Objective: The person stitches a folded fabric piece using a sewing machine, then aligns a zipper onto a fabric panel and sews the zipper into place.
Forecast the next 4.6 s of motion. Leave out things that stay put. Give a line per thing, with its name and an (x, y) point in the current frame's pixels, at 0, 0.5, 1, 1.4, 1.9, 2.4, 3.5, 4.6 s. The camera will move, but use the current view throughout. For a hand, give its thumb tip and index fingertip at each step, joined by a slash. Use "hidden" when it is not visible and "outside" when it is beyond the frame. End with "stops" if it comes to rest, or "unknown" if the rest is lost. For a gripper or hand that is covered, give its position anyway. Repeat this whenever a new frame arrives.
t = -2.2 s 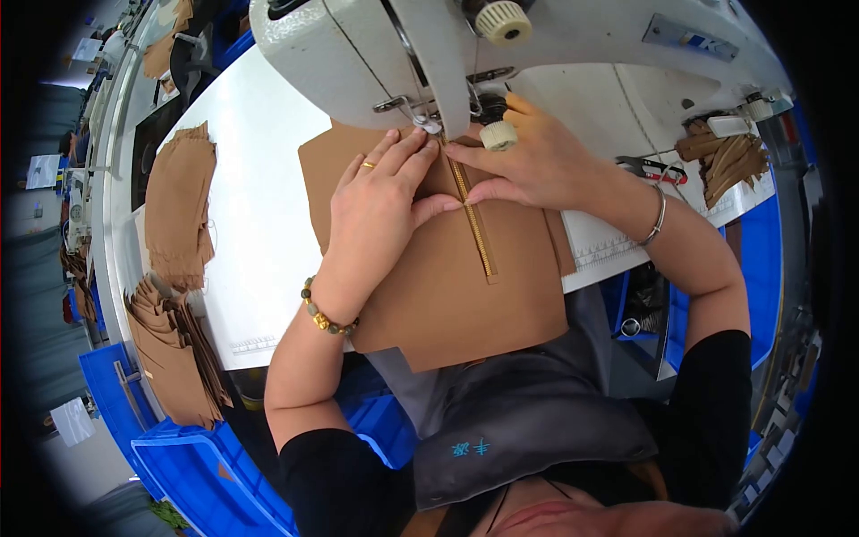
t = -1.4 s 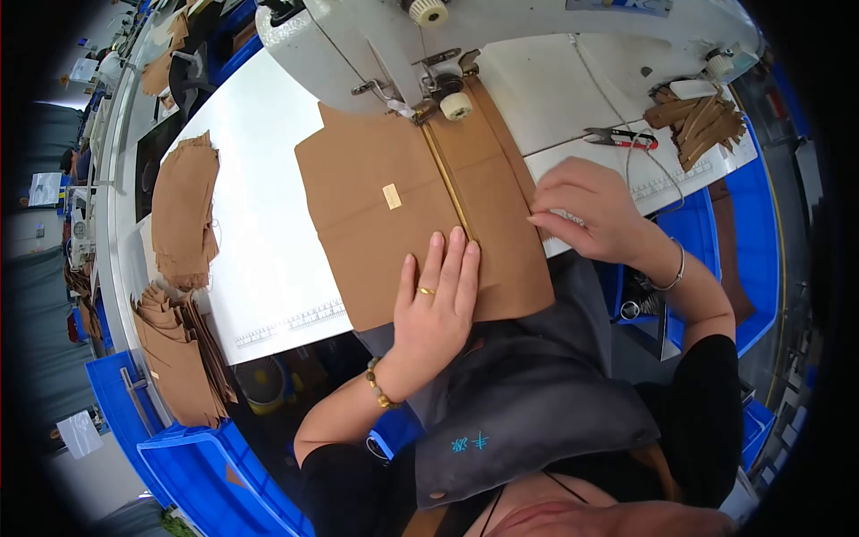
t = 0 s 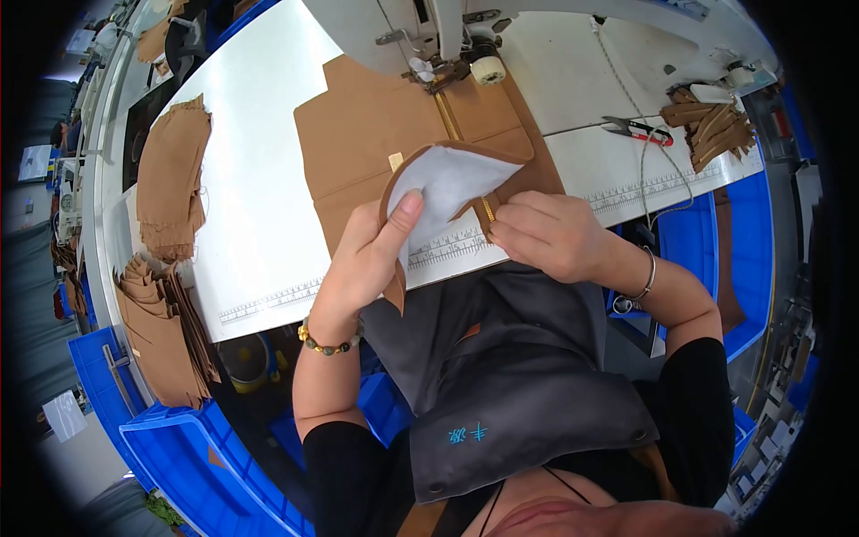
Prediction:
brown fabric panel with gold zipper: (413, 150) (417, 154) (430, 181) (431, 181) (432, 182) (431, 178) (435, 180) (424, 128)
left hand: (417, 189)/(428, 202) (424, 206)/(431, 200) (464, 276)/(486, 231) (464, 276)/(484, 233) (504, 299)/(486, 236) (499, 285)/(476, 239) (473, 240)/(448, 153) (464, 205)/(448, 150)
right hand: (508, 246)/(503, 232) (511, 247)/(505, 235) (515, 277)/(495, 257) (512, 281)/(497, 255) (537, 278)/(523, 257) (510, 252)/(494, 229) (502, 242)/(472, 152) (492, 201)/(475, 160)

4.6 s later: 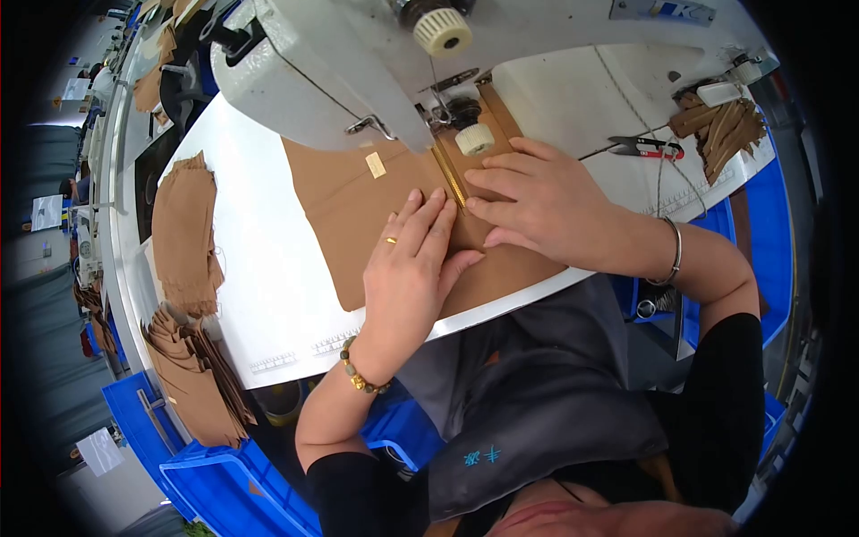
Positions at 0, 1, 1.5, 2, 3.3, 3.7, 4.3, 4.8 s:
brown fabric panel with gold zipper: (423, 181) (436, 175) (440, 169) (429, 172) (434, 171) (433, 166) (370, 170) (504, 136)
left hand: (472, 255)/(449, 202) (450, 197)/(423, 156) (453, 204)/(424, 158) (453, 204)/(424, 154) (453, 202)/(422, 147) (453, 200)/(423, 148) (513, 204)/(486, 150) (428, 230)/(448, 195)
right hand: (499, 248)/(478, 210) (462, 186)/(457, 148) (465, 188)/(454, 150) (474, 163)/(471, 150) (464, 177)/(455, 145) (464, 175)/(456, 146) unknown

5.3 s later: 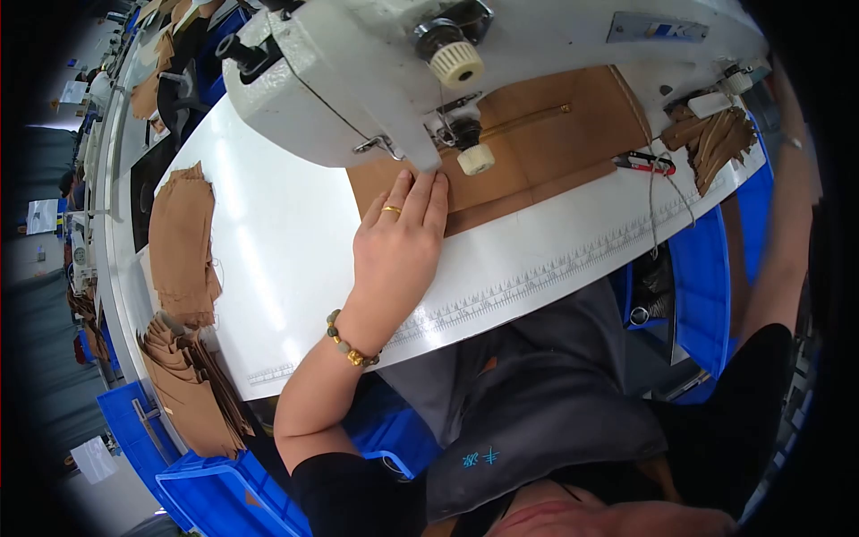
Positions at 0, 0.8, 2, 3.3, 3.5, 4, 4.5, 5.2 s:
brown fabric panel with gold zipper: (507, 150) (510, 147) (513, 143) (505, 145) (508, 142) (547, 122) (527, 150) (497, 130)
left hand: (419, 214)/(438, 178) (453, 214)/(434, 179) (444, 214)/(431, 175) (450, 206)/(437, 172) (448, 198)/(442, 167) (481, 172)/(498, 125) (434, 221)/(445, 177) (417, 192)/(417, 184)

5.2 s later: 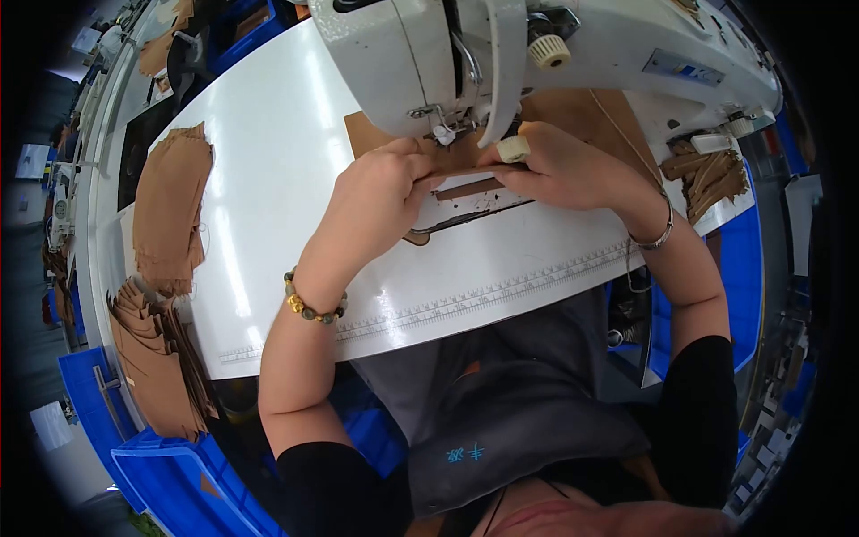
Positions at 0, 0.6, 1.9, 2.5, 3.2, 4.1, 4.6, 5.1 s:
brown fabric panel with gold zipper: (517, 134) (492, 166) (483, 165) (493, 164) (482, 159) (474, 159) (466, 161) (466, 163)
left hand: (431, 181)/(431, 173) (429, 306)/(438, 294) (418, 113)/(419, 84) (443, 224)/(441, 186) (451, 205)/(439, 162) (453, 197)/(437, 161) (453, 197)/(438, 165) (454, 198)/(437, 169)
right hand: (506, 180)/(494, 171) (495, 205)/(469, 179) (500, 210)/(478, 181) (496, 252)/(473, 172) (571, 199)/(566, 136) unknown

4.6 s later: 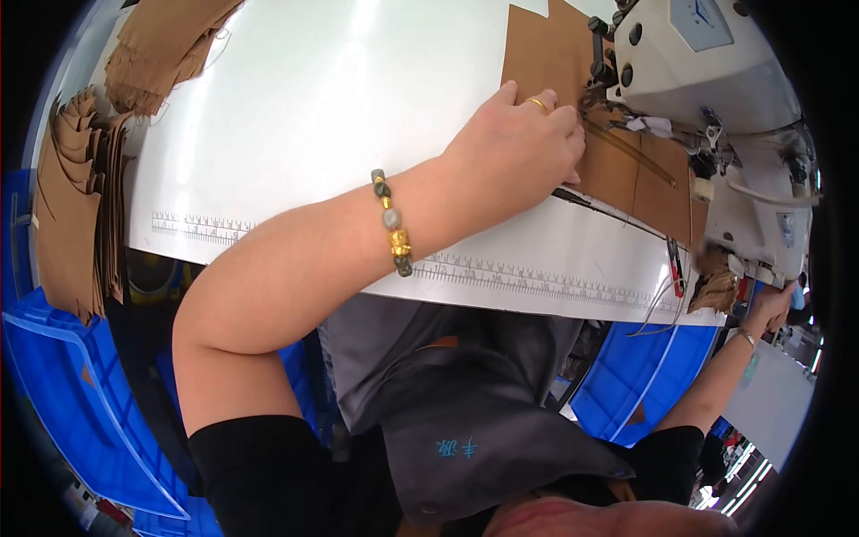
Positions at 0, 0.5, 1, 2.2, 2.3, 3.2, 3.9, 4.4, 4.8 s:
brown fabric panel with gold zipper: (604, 150) (603, 151) (612, 153) (640, 163) (641, 164) (646, 164) (642, 170) stops
left hand: (569, 171)/(569, 131) (568, 172)/(566, 134) (566, 171)/(571, 131) (562, 168)/(575, 135) (559, 165)/(574, 133) (563, 157)/(573, 129) (566, 155)/(568, 129) stops
right hand: (794, 283)/(791, 265) (802, 265)/(797, 254) (800, 272)/(799, 263) (597, 171)/(598, 142) (599, 170)/(597, 141) (601, 163)/(594, 138) (796, 259)/(795, 270) (789, 278)/(788, 268) (799, 268)/(795, 256)

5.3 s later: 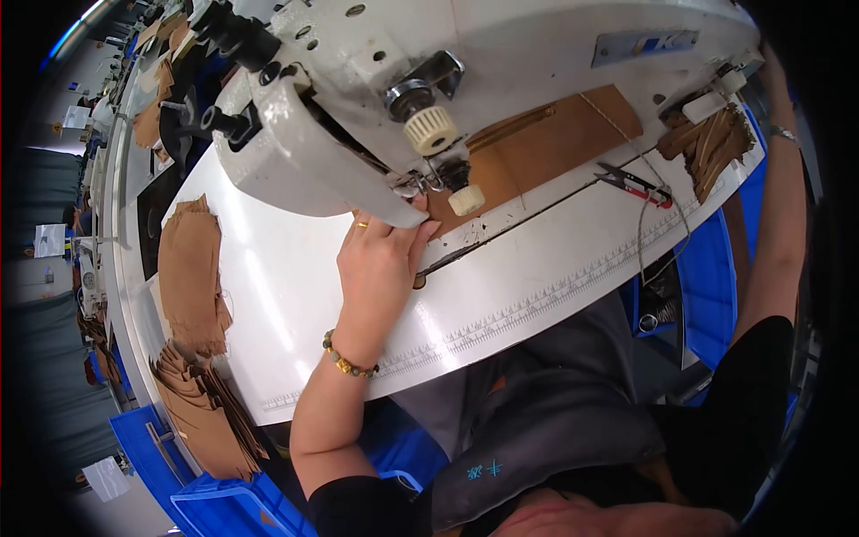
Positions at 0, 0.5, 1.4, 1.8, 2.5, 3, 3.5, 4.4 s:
brown fabric panel with gold zipper: (507, 158) (507, 157) (507, 159) (502, 161) (538, 167) (521, 262) (518, 276) (517, 274)
left hand: (429, 224)/(417, 211) (428, 223)/(416, 210) (428, 224)/(415, 211) (427, 224)/(417, 206) (548, 209)/(520, 158) (492, 305)/(497, 272) (464, 269)/(416, 204) (469, 269)/(421, 209)

